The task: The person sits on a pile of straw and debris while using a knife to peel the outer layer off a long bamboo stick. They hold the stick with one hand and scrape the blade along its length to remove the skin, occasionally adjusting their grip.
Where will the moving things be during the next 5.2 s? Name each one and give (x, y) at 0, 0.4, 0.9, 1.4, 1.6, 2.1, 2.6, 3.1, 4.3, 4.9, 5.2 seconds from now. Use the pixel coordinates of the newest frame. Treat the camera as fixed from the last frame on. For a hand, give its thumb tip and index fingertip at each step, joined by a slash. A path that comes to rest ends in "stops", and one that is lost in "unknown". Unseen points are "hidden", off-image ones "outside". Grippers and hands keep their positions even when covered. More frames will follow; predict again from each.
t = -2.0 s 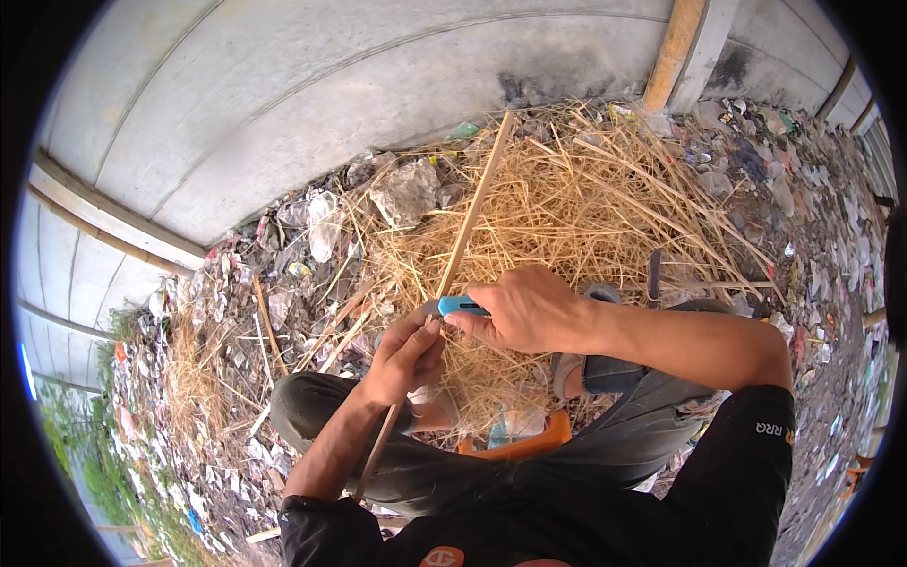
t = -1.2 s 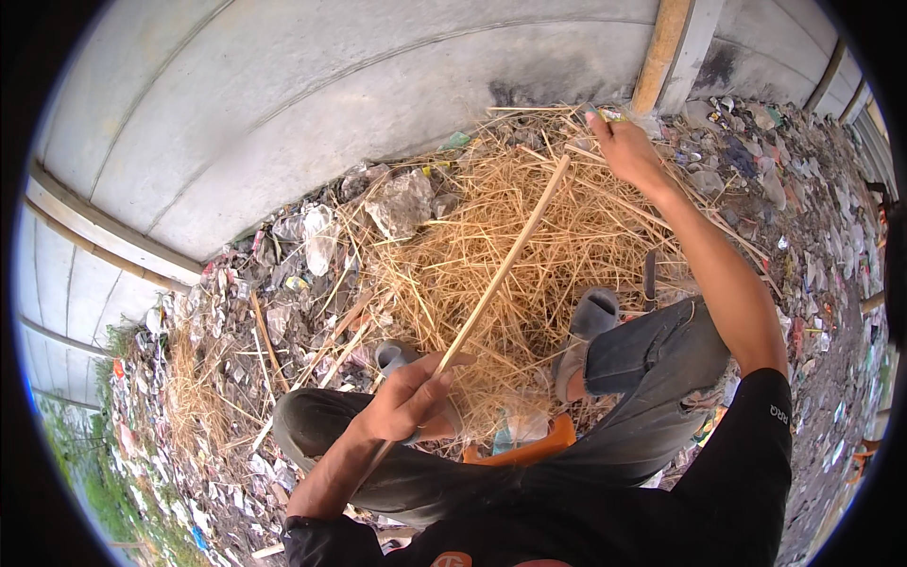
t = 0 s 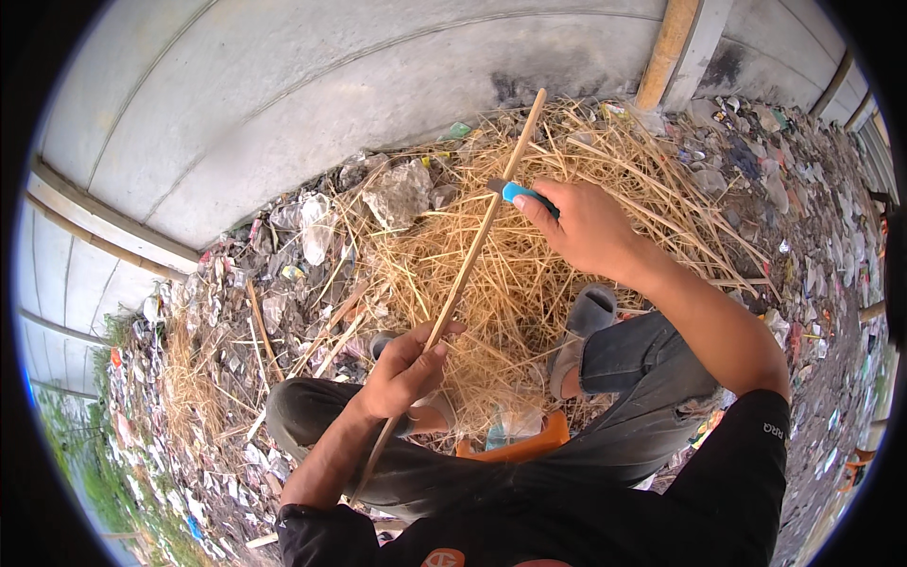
long thin bamboo stick: (456, 292) (435, 282) (460, 285) (452, 281) (455, 287) (456, 276) (453, 284) (459, 275) (463, 298) (454, 274) (453, 282)
blue utility knife: (527, 197) (554, 181) (532, 176) (500, 216) (489, 256) (493, 248) (488, 241) (485, 248) (501, 318) (491, 245) (480, 268)
left hand: (443, 347)/(459, 329) (421, 333)/(443, 316) (443, 340)/(465, 324) (438, 341)/(459, 324) (442, 340)/(461, 322) (443, 334)/(463, 317) (441, 341)/(460, 324) (441, 340)/(461, 323) (453, 344)/(466, 319) (446, 324)/(455, 303) (439, 331)/(448, 308)
right hand: (520, 206)/(547, 215) (541, 197)/(563, 207) (521, 187)/(541, 205) (488, 224)/(518, 254) (475, 266)/(506, 290) (480, 253)/(496, 267) (479, 248)/(499, 271) (478, 253)/(517, 281) (493, 362)/(527, 351) (483, 251)/(514, 276) (465, 268)/(508, 295)

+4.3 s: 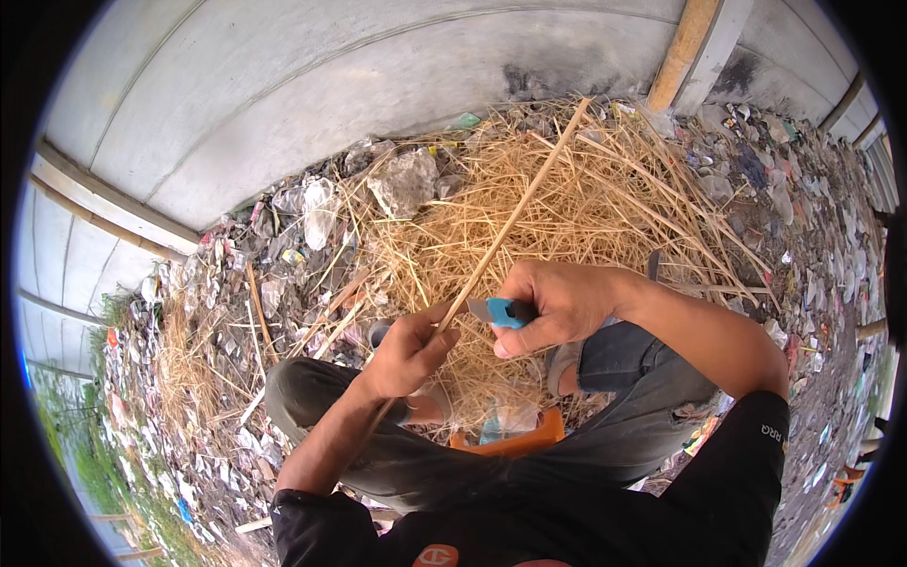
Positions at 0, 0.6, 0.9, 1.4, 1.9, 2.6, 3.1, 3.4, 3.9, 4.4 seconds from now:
long thin bamboo stick: (468, 289) (460, 264) (458, 272) (463, 270) (476, 292) (460, 264) (454, 265) (460, 276) (450, 277) (452, 274)
blue utility knife: (507, 312) (499, 236) (487, 260) (505, 274) (502, 254) (518, 204) (490, 256) (511, 223) (498, 333) (487, 290)
left hand: (455, 336)/(469, 310) (450, 315)/(459, 294) (442, 322)/(451, 298) (450, 328)/(460, 302) (465, 339)/(467, 313) (448, 311)/(454, 288) (442, 316)/(446, 290) (449, 320)/(448, 291) (436, 312)/(428, 286) unknown
right hand: (498, 356)/(532, 346) (491, 243)/(520, 269) (472, 259)/(514, 288) (478, 258)/(520, 292) (492, 291)/(519, 288) (504, 215)/(531, 245) (475, 253)/(520, 290) (484, 246)/(531, 265) (497, 358)/(532, 342) (479, 348)/(483, 312)

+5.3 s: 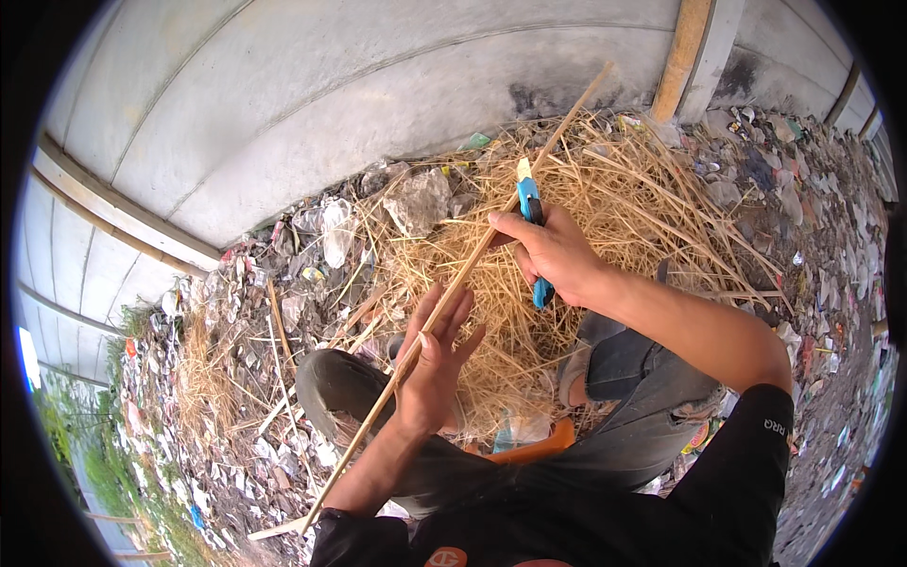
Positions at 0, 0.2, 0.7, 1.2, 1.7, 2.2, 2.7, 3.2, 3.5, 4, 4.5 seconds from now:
long thin bamboo stick: (459, 279) (485, 254) (505, 212) (474, 245) (425, 261) (422, 273) (409, 243) (391, 244) (403, 261) (457, 291) (468, 268)
blue utility knife: (531, 208) (537, 187) (552, 174) (611, 142) (633, 423) (625, 413) (619, 257) (409, 287) (432, 219) (526, 184) (648, 124)
left hand: (425, 334)/(445, 289) (488, 449)/(502, 404) (442, 397)/(435, 357) (447, 345)/(462, 338) (418, 347)/(430, 339) (418, 347)/(428, 336) (400, 299)/(423, 284) (389, 302)/(395, 315) (408, 318)/(420, 295) (436, 357)/(450, 332) (429, 362)/(446, 333)
right hand: (494, 217)/(498, 238) (506, 198)/(512, 218) (512, 186)/(517, 202) (594, 171)/(601, 178) (630, 434)/(637, 439) (624, 429)/(628, 432) (612, 247)/(601, 266) (390, 301)/(444, 297) (422, 228)/(468, 243) (513, 193)/(555, 212) (629, 127)/(645, 159)

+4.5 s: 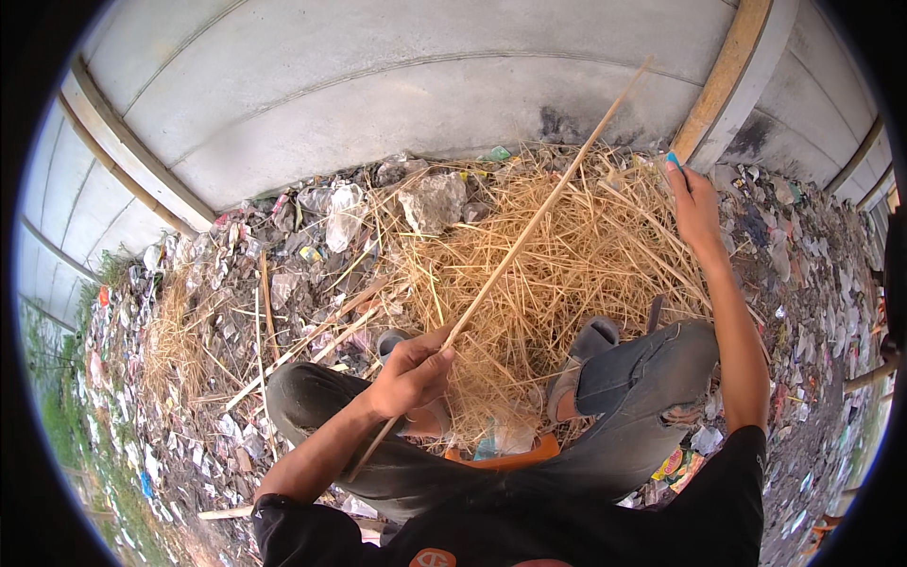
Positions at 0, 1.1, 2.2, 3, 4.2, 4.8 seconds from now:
long thin bamboo stick: (502, 268) (522, 269) (523, 295) (474, 229) (484, 245) (502, 266)
blue utility knife: (677, 167) (602, 180) (651, 166) (479, 289) (496, 267) (653, 165)
left hand: (451, 354)/(467, 329) (472, 359)/(478, 326) (444, 392)/(458, 361) (453, 305)/(464, 311) (460, 317)/(478, 328) (450, 363)/(470, 381)
right hand: (663, 167)/(668, 197) (588, 181)/(607, 216) (640, 162)/(653, 202) (472, 301)/(504, 297) (490, 280)/(528, 287) (648, 160)/(654, 187)

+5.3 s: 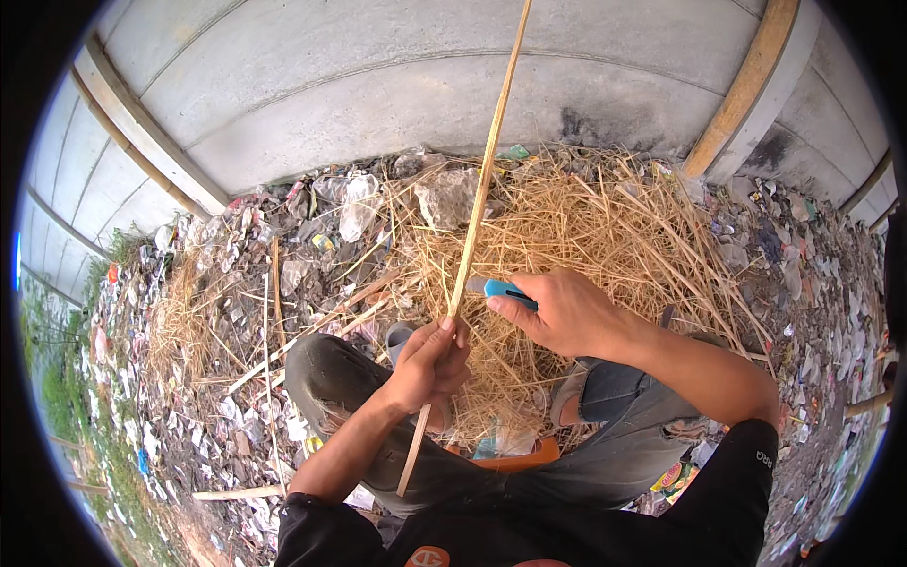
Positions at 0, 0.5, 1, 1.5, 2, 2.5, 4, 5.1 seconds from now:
long thin bamboo stick: (471, 241) (484, 258) (506, 249) (491, 243) (527, 255) (516, 254) (374, 259) (509, 263)
blue utility knife: (507, 292) (514, 228) (610, 183) (493, 309) (646, 159) (530, 237) hidden (561, 327)
left hand: (446, 316)/(462, 341) (464, 335)/(464, 350) (463, 343)/(465, 372) (453, 323)/(452, 356) (457, 353)/(447, 393) (471, 338)/(477, 365) (369, 393)/(383, 357) (465, 414)/(463, 373)
right hand: (497, 303)/(530, 304) (511, 234)/(540, 253) (596, 188)/(617, 222) (485, 315)/(521, 316) (637, 159)/(643, 195) (501, 261)/(531, 273) (709, 174)/(714, 206) (538, 337)/(535, 338)

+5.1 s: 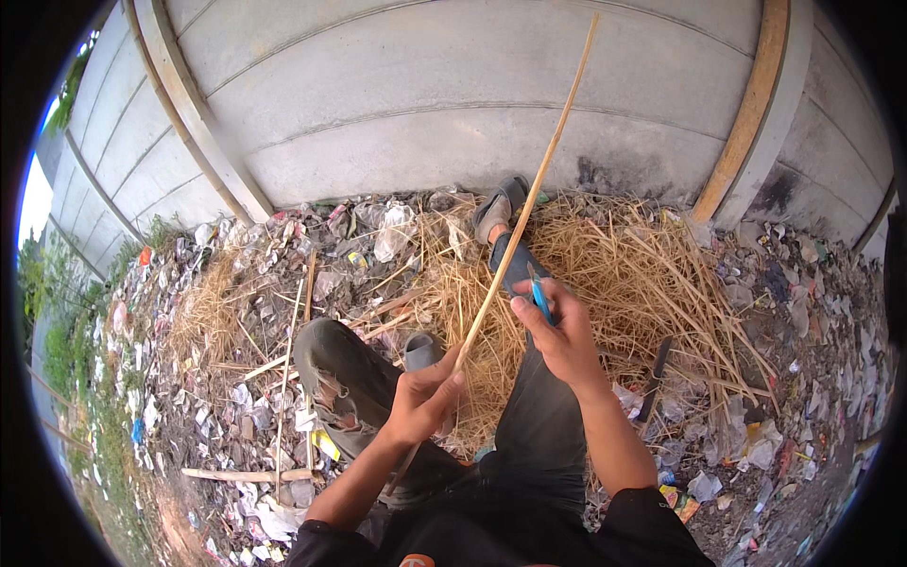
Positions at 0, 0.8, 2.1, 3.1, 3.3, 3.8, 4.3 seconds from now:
long thin bamboo stick: (507, 257) (562, 339) (435, 423) (463, 375) (474, 361) (465, 364) (409, 464)
blue utility knife: (541, 299) (600, 331) (445, 429) (484, 403) (449, 430) (433, 442) (558, 364)
left hand: (461, 376)/(464, 347) (494, 421)/(496, 425) (381, 485)/(388, 466) (396, 465)/(396, 480) (417, 438)/(411, 455) (395, 475)/(388, 488) outside
right hand: (521, 302)/(522, 310) (571, 336)/(567, 346) (437, 433)/(461, 439) (477, 407)/(488, 420) (445, 436)/(465, 443) (425, 450)/(449, 452) (544, 366)/(545, 377)

